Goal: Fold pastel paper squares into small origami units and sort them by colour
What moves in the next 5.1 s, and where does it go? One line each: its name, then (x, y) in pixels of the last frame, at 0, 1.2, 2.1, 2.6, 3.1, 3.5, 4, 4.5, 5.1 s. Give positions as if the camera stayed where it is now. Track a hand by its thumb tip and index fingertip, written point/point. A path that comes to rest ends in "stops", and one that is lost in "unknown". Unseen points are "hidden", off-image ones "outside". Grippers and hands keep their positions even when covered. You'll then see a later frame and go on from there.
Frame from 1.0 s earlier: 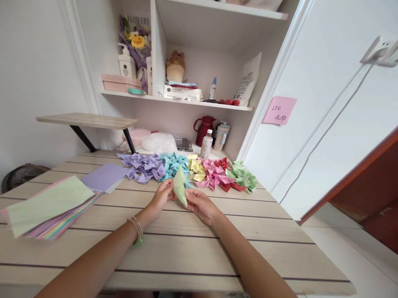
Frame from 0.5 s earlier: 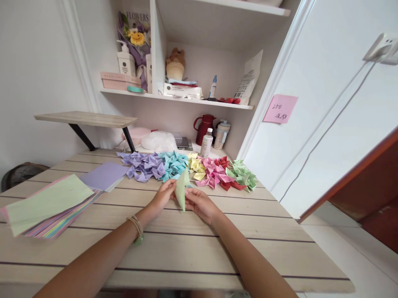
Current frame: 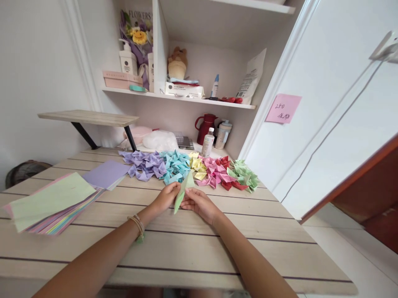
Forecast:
light green folded paper: (182, 192) (181, 193) (181, 201) (181, 201) (181, 201) (182, 201) (181, 203) stops
left hand: (183, 187)/(183, 192) (180, 181)/(184, 186) (183, 187)/(185, 190) (183, 187)/(186, 190) (183, 187)/(185, 190) (183, 187)/(185, 190) (185, 190)/(186, 194) (185, 190)/(187, 196) (187, 193)/(187, 199)
right hand: (186, 190)/(183, 195) (184, 194)/(183, 194) (181, 199)/(180, 196) (182, 199)/(181, 197) (183, 197)/(181, 197) (182, 198)/(181, 198) (182, 203)/(182, 203) (184, 205)/(183, 205) (184, 206)/(181, 205)

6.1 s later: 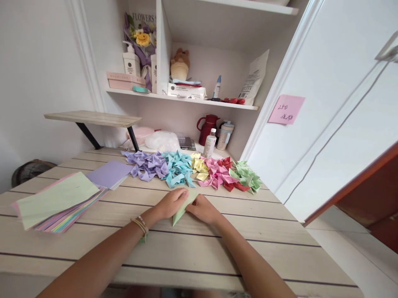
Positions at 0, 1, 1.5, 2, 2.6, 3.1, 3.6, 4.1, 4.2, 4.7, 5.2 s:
left hand: (189, 194)/(188, 201) (189, 194)/(188, 202) (189, 195)/(189, 202) (189, 194)/(188, 203) (190, 196)/(188, 204) (187, 190)/(192, 188) (181, 184)/(186, 184) (182, 184)/(179, 196) (183, 185)/(181, 196) (185, 188)/(181, 196) (187, 187)/(184, 190)
right hand: (186, 207)/(184, 207) (186, 207)/(183, 206) (187, 206)/(183, 206) (187, 207)/(184, 207) (188, 209)/(186, 211) (193, 196)/(191, 198) (189, 201)/(186, 200) (186, 202)/(185, 193) (185, 202)/(184, 191) (186, 200)/(184, 195) (186, 203)/(185, 196)

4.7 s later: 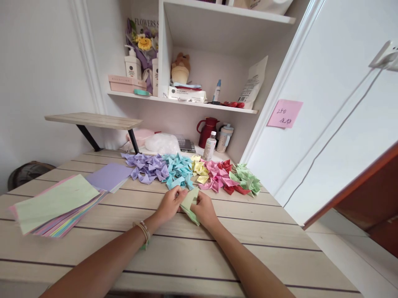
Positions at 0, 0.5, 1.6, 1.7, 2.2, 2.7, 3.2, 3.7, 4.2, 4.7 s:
light green folded paper: (190, 204) (186, 208) (191, 200) (191, 200) (188, 200) (188, 214) (187, 205) (188, 198) (189, 197) (186, 193)
left hand: (186, 191)/(182, 199) (188, 191)/(184, 193) (187, 192)/(189, 193) (188, 193)/(188, 193) (186, 191)/(185, 191) (189, 205)/(191, 204) (188, 195)/(185, 192) (184, 190)/(183, 188) (185, 190)/(187, 188) (187, 192)/(186, 194)
right hand: (187, 204)/(185, 198) (188, 206)/(186, 199) (195, 191)/(194, 198) (196, 190)/(194, 190) (194, 192)/(191, 189) (191, 204)/(186, 202) (191, 197)/(191, 190) (195, 193)/(195, 189) (189, 203)/(189, 189) (191, 195)/(188, 198)

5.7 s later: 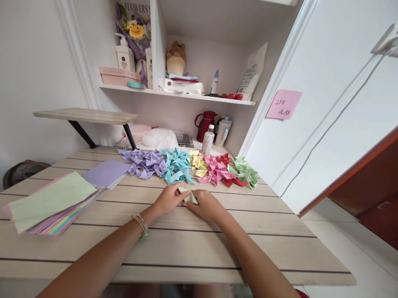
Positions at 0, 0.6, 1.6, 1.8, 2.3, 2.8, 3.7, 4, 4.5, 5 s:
light green folded paper: (189, 196) (189, 186) (188, 187) (189, 191) (190, 192) stops
left hand: (190, 193)/(188, 195) (185, 185)/(183, 194) (189, 190)/(186, 192) (190, 192)/(188, 195) (190, 191)/(189, 196) (189, 193)/(189, 200) (190, 197)/(190, 202) (190, 198)/(190, 202) (191, 200)/(190, 204) (192, 200)/(190, 205)
right hand: (187, 205)/(190, 205) (192, 186)/(192, 190) (192, 186)/(191, 180) (191, 187)/(188, 184) (191, 187)/(187, 185) (191, 189)/(187, 188) (191, 191)/(185, 192) (192, 193)/(186, 195) (193, 193)/(190, 201) (193, 193)/(190, 201)

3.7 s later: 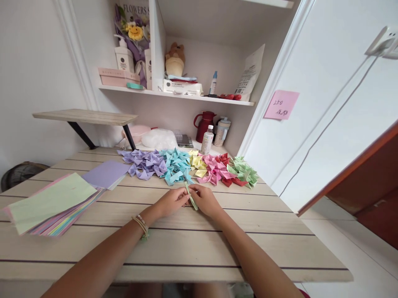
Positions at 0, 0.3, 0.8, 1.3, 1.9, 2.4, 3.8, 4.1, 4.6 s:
light green folded paper: (191, 196) (191, 197) (190, 195) (191, 195) (191, 195) (191, 191) (184, 193) stops
left hand: (190, 197)/(190, 202) (190, 197)/(190, 202) (191, 199)/(190, 204) (192, 200)/(190, 204) (193, 198)/(190, 204) (190, 193)/(189, 200) (184, 194)/(186, 192) (185, 193)/(187, 191) (186, 190)/(183, 194)
right hand: (191, 191)/(185, 191) (192, 192)/(186, 195) (193, 193)/(190, 200) (193, 193)/(190, 201) (192, 192)/(186, 194) (194, 184)/(191, 182) (183, 197)/(183, 185) (187, 191)/(188, 183) (189, 191)/(185, 189)

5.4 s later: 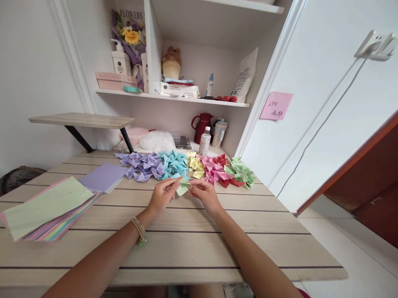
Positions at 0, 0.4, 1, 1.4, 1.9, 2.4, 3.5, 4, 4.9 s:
light green folded paper: (183, 188) (183, 191) (180, 190) (184, 189) (185, 190) (184, 190) (188, 195) (184, 184) (181, 187)
left hand: (181, 185)/(182, 179) (182, 186)/(182, 180) (179, 184)/(175, 183) (184, 191)/(184, 186) (182, 188)/(181, 184) (180, 185)/(180, 187) (184, 193)/(183, 184) (179, 185)/(178, 185) (186, 192)/(183, 190)
right hand: (190, 188)/(190, 184) (192, 189)/(188, 188) (184, 197)/(182, 188) (190, 188)/(188, 188) (191, 187)/(190, 189) (190, 187)/(187, 185) (190, 189)/(188, 187) (185, 192)/(186, 187) (186, 191)/(183, 195)

